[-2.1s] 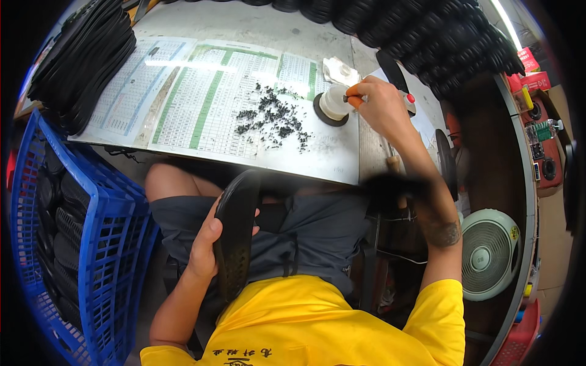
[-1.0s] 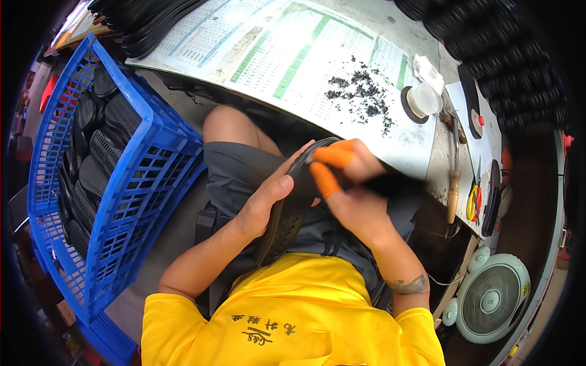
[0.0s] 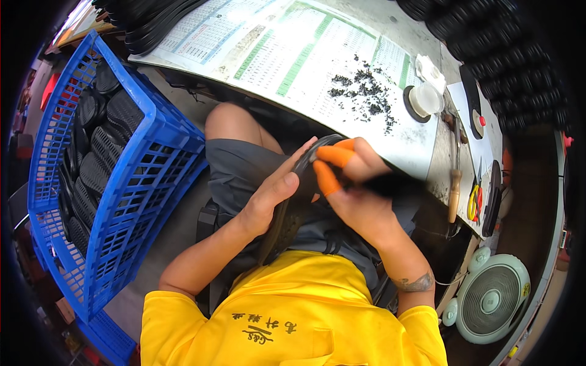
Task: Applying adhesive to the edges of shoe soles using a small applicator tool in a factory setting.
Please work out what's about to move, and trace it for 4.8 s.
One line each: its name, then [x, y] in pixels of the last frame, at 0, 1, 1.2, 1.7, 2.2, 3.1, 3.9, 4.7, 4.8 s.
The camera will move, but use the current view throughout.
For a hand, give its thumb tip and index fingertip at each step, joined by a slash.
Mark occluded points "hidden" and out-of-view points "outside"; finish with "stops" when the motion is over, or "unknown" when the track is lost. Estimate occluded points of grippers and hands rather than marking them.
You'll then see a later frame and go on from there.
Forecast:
small grey applicator wad: [313, 156] [375, 142] [423, 141] [425, 148] stops
wooden-handled soldering iron: [456, 167] [456, 167] [456, 167] [456, 164] [467, 165] hidden [410, 145] [403, 150] [385, 157]
left hand: [292, 170]/[312, 142] [288, 182]/[314, 145] [282, 173]/[317, 146] [276, 162]/[318, 158] [275, 159]/[316, 159] [275, 165]/[309, 157] [276, 166]/[310, 157] [272, 162]/[313, 156] [273, 162]/[316, 157]
right hand: [319, 172]/[322, 155] [378, 151]/[380, 141] [423, 148]/[429, 141] [457, 179]/[468, 173] [456, 189]/[462, 186] unknown

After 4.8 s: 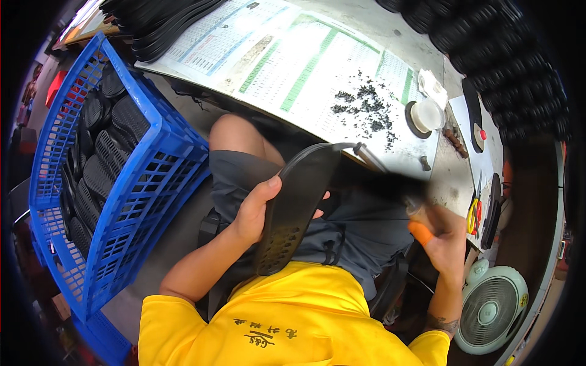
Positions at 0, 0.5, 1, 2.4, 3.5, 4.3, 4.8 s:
wooden-handled soldering iron: [385, 174] [367, 188] [368, 188] [368, 191] [372, 193] [376, 187] [382, 178]
right hand: [411, 224]/[416, 201] [396, 229]/[401, 207] [394, 229]/[399, 204] [390, 228]/[393, 207] [390, 234]/[394, 214] [397, 235]/[401, 216] [398, 231]/[399, 212]

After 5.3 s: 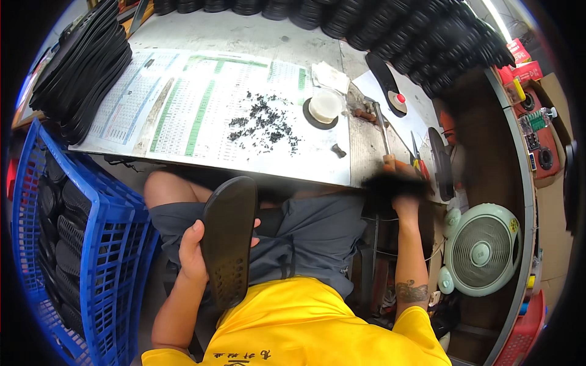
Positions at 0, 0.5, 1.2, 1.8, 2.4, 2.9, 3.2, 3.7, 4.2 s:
small grey applicator wad: [338, 150] [338, 150] [334, 101] [224, 192] [233, 183] [224, 204] [232, 191] [245, 181] [323, 150]
left hand: [195, 220]/[239, 201] [199, 217]/[241, 200] [203, 219]/[242, 201] [208, 218]/[237, 193] [208, 217]/[238, 190] [217, 223]/[233, 185] [218, 221]/[231, 185] [214, 220]/[238, 187] [211, 225]/[246, 199]
right hand: [384, 169]/[390, 162] [345, 160]/[351, 145] [341, 102]/[340, 94] [240, 199]/[237, 185] [244, 190]/[244, 179] [240, 205]/[235, 196] [246, 200]/[242, 189] [254, 185]/[254, 177] [338, 151]/[342, 141]

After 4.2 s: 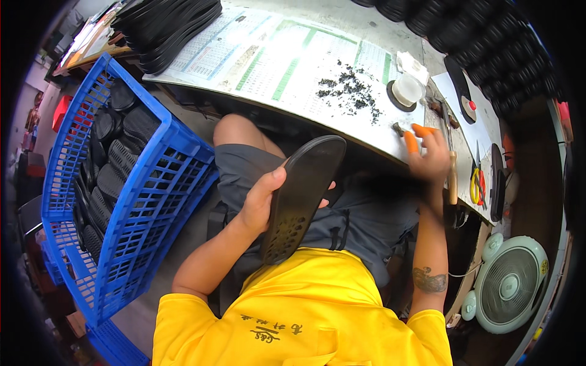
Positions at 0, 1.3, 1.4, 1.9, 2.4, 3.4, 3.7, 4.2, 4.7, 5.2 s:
black shoe sole: [300, 196] [291, 227] [290, 227] [290, 228] [290, 229] [287, 228] [289, 229] [281, 227] [287, 234] [289, 230]
wooden-handled soldering iron: [451, 151] [369, 194] [367, 195] [363, 195] [364, 196] [366, 195] [361, 208] [359, 207] [392, 197] [358, 192]
left hand: [282, 168]/[319, 156] [268, 190]/[313, 185] [268, 190]/[314, 185] [269, 191]/[315, 185] [271, 192]/[318, 191] [273, 197]/[310, 185] [279, 205]/[307, 173] [280, 202]/[304, 166] [289, 196]/[315, 170] [273, 186]/[318, 197]
right hand: [409, 137]/[415, 130] [384, 223]/[394, 204] [382, 223]/[393, 202] [380, 222]/[390, 202] [379, 224]/[390, 205] [381, 228]/[390, 209] [376, 235]/[385, 215] [380, 233]/[387, 216] [396, 221]/[398, 207] [378, 223]/[390, 204]

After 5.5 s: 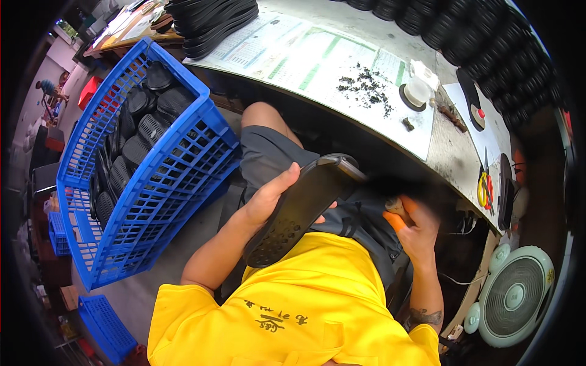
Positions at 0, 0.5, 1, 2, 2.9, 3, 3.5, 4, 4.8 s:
black shoe sole: [302, 206] [303, 208] [303, 210] [302, 211] [303, 208] [301, 208] [299, 205] [299, 201] [298, 185]
wooden-handled soldering iron: [366, 181] [366, 181] [368, 184] [368, 186] [374, 182] [372, 184] [372, 183] [408, 173] [458, 154]
right hand: [385, 214]/[397, 194] [385, 213]/[395, 193] [385, 214]/[396, 196] [385, 216]/[397, 197] [390, 216]/[401, 198] [387, 218]/[398, 200] [387, 218]/[397, 202] [411, 211]/[419, 199] [454, 166]/[458, 166]

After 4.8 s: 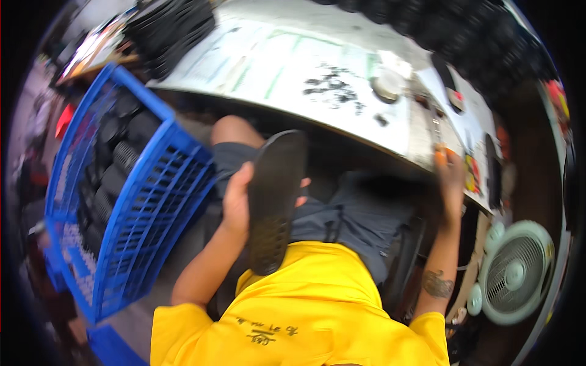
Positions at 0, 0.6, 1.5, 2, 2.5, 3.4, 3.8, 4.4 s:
black shoe sole: [275, 199] [276, 167] [279, 163] [280, 164] [280, 171] [282, 179] [290, 191] [294, 191]
small grey applicator wad: [381, 120] [381, 120] [394, 82] [389, 72] [286, 117] [278, 144] [290, 139] [372, 109]
left hand: [243, 161]/[290, 155] [254, 144]/[273, 126] [261, 148]/[274, 126] [259, 143]/[279, 126] [259, 148]/[283, 129] [266, 149]/[287, 127] [269, 155]/[300, 139] [264, 154]/[313, 149]
right hand: [436, 154]/[440, 152] [379, 136]/[387, 120] [401, 87]/[400, 82] [396, 81]/[396, 74] [295, 133]/[296, 119] [295, 154]/[290, 141] [297, 151]/[300, 138] [375, 113]/[380, 108]

